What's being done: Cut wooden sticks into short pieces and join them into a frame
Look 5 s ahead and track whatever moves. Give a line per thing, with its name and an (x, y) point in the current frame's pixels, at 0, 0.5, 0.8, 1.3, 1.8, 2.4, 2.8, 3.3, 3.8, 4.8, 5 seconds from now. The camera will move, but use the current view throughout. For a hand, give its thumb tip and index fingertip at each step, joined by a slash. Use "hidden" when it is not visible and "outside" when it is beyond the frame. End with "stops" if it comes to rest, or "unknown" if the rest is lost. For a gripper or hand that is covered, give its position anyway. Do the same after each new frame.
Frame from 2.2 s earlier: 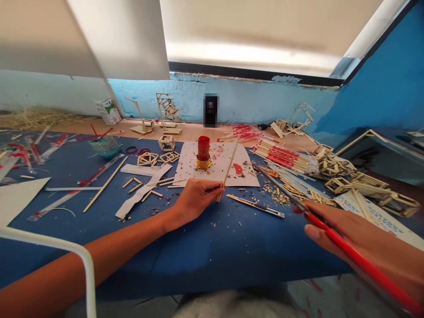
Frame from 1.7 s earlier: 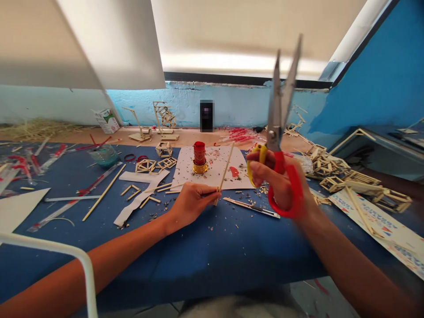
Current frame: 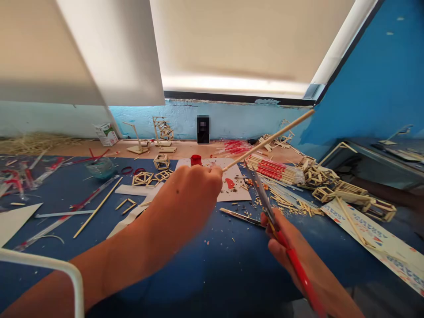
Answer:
scissors with red and yellow handles: (271, 219) (259, 211) (261, 211) (268, 208) (267, 212) (265, 207) (263, 198) (263, 202) stops
long wooden stick: (262, 144) (310, 177) (304, 177) (316, 167) (300, 172) (257, 119) (239, 148) (259, 175) (245, 182) (242, 184) (243, 186)
short wooden stick: (228, 197) (242, 182) (245, 184) (264, 184) (263, 193) (248, 188) (238, 185) (227, 181) (235, 195) hidden hidden
left hand: (202, 185)/(209, 199) (226, 198)/(228, 199) (232, 199)/(231, 183) (247, 188)/(257, 179) (247, 194)/(250, 187) (212, 145)/(214, 148) (212, 154)/(207, 163) (222, 176)/(225, 181) (232, 185)/(233, 190) (235, 188)/(239, 183) (235, 192)/(238, 186)
right hand: (265, 236)/(263, 213) (249, 234)/(244, 212) (248, 231)/(247, 218) (260, 216)/(251, 215) (259, 242)/(255, 204) (257, 222)/(251, 205) (262, 205)/(266, 202) (280, 229)/(286, 235) (254, 186)/(244, 186) (246, 186)/(240, 185) (247, 187)/(242, 186)

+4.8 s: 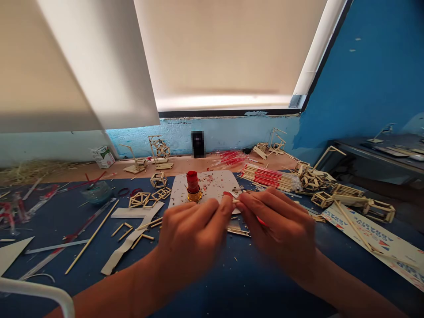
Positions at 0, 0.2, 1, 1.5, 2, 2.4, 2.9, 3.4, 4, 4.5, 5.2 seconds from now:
scissors with red and yellow handles: (260, 216) (260, 216) (260, 216) (260, 216) (260, 216) (260, 216) (260, 216) (260, 216) (260, 216) (256, 211) (248, 215)
long wooden stick: (237, 201) (238, 203) (235, 208) (217, 216) (216, 210) (213, 209) (213, 212) (213, 215) (215, 213) (215, 211) (237, 186)
short wooden stick: hidden hidden (143, 212) (165, 217) (189, 221) (210, 226) (213, 227) (212, 226) (214, 226) (213, 225) hidden
left hand: (229, 208)/(233, 201) (230, 211)/(233, 204) (150, 213)/(149, 209) (209, 204)/(210, 203) (219, 218)/(222, 218) (214, 222)/(215, 223) (217, 224)/(217, 228) (217, 225)/(214, 236) (217, 225)/(212, 236) (215, 223)/(210, 235) (199, 212)/(217, 211)
right hand: (241, 203)/(235, 202) (242, 203)/(238, 202) (245, 211)/(229, 208) (236, 210)/(235, 218) (216, 209)/(219, 209) (211, 216)/(210, 209) (213, 219)/(212, 222) (213, 221)/(210, 223) (262, 212)/(276, 210) (270, 225)/(276, 214) unknown

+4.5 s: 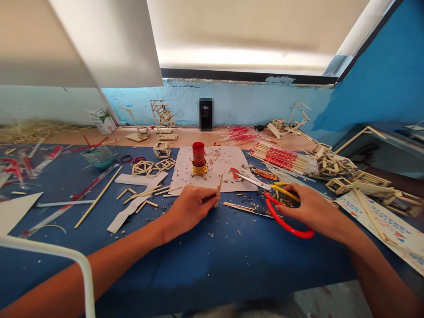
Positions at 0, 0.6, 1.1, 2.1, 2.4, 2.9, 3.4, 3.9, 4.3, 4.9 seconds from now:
scissors with red and yellow handles: (270, 190) (272, 196) (277, 207) (253, 206) (255, 208) (271, 212) (278, 225) (271, 225) (266, 204) (264, 195)
long wooden stick: (219, 186) (256, 158) (247, 162) (245, 172) (246, 174) (265, 177) (282, 191) (286, 186) (265, 169) (239, 156)
short wooden stick: (217, 200) hidden hidden (235, 176) (237, 178) (264, 184) hidden hidden hidden hidden
left hand: (219, 198)/(213, 209) (206, 185)/(227, 186) (205, 187)/(222, 183) (205, 196)/(214, 190) (215, 196)/(218, 192) (230, 185)/(240, 199) (247, 201)/(257, 194) (247, 199)/(257, 196) (233, 183)/(241, 194) (228, 160)/(222, 165)

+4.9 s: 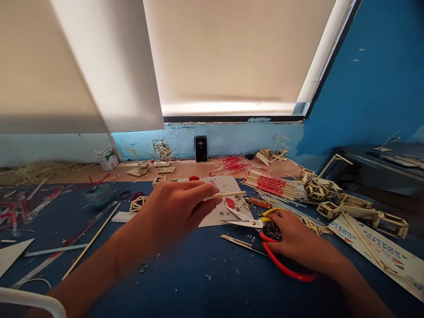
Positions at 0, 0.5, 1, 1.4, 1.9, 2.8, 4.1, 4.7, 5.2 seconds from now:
long wooden stick: (227, 194) (233, 206) (227, 202) (228, 203) (232, 211) hidden hidden hidden hidden
short wooden stick: hidden (219, 211) (222, 207) (223, 210) (226, 214) hidden (221, 236) (210, 219) (212, 222)
long wooden stick: hidden hidden hidden hidden hidden hidden (240, 196) (260, 201) (227, 192)
left hand: (218, 199)/(214, 203) (221, 209)/(228, 206) (221, 207)/(220, 206) (226, 207)/(223, 207) (231, 210)/(225, 217) (161, 219)/(156, 225) (227, 223)/(228, 227) (215, 210)/(213, 212) (219, 216)/(217, 219)
right hand: (265, 238)/(265, 225) (247, 214)/(234, 205) (238, 207)/(233, 216) (233, 205)/(233, 215) (237, 210)/(238, 222) (264, 185)/(259, 186) (247, 171)/(247, 179) (256, 199)/(250, 206) (223, 215)/(217, 219)

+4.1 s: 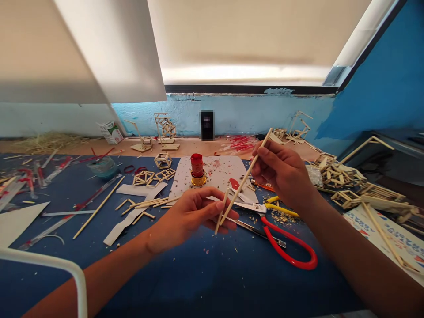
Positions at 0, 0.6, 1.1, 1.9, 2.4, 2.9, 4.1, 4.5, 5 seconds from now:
scissors with red and yellow handles: (265, 211) (265, 211) (265, 211) (265, 211) (265, 211) hidden (275, 217) (252, 211) (253, 202)
short wooden stick: (220, 217) (209, 199) (212, 202) (215, 210) (215, 210) (215, 209) hidden hidden hidden
long wooden stick: (246, 177) (270, 183) (231, 171) (224, 185) (221, 184) (219, 183) (274, 124) (277, 155) (275, 164)
left hand: (228, 204)/(228, 209) (215, 190)/(214, 192) (220, 196)/(217, 198) (221, 212)/(219, 214) (219, 215)/(213, 226) (218, 211)/(213, 222) (185, 181)/(204, 181) (195, 188)/(210, 182) (200, 187)/(211, 183)
right hand: (257, 147)/(256, 156) (265, 181)/(257, 188) (224, 195)/(218, 198) (220, 192)/(224, 186) (217, 196)/(219, 203) unknown

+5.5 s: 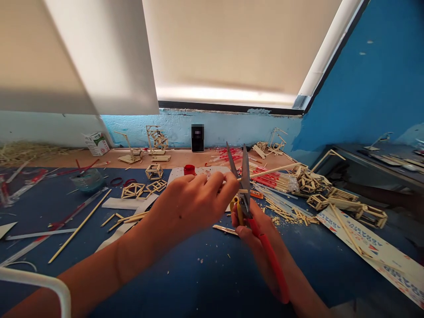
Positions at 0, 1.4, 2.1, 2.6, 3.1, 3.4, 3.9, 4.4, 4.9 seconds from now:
scissors with red and yellow handles: (246, 210) (252, 221) (250, 225) stops
short wooden stick: (241, 191) (210, 170) (221, 194) (219, 196) (171, 193) (150, 203) (208, 203) (206, 212) (205, 219)
long wooden stick: (265, 172) (234, 166) (231, 187) (228, 184) (233, 190) (236, 192) (216, 198) (215, 204) (208, 206)
left hand: (216, 181)/(224, 181) (209, 172)/(203, 178) (220, 193)/(220, 192) (215, 189)/(222, 188) (180, 195)/(181, 190) (143, 210)/(152, 199) (217, 204)/(216, 215) (215, 212)/(213, 221) (208, 217)/(204, 226)
right hand: (235, 219)/(235, 219) (256, 233)/(258, 218) (238, 190)/(231, 193) (233, 188)/(225, 190) (231, 188)/(228, 192) (238, 195)/(231, 196) (238, 201)/(234, 211) (215, 202)/(211, 201) (208, 201)/(207, 197)

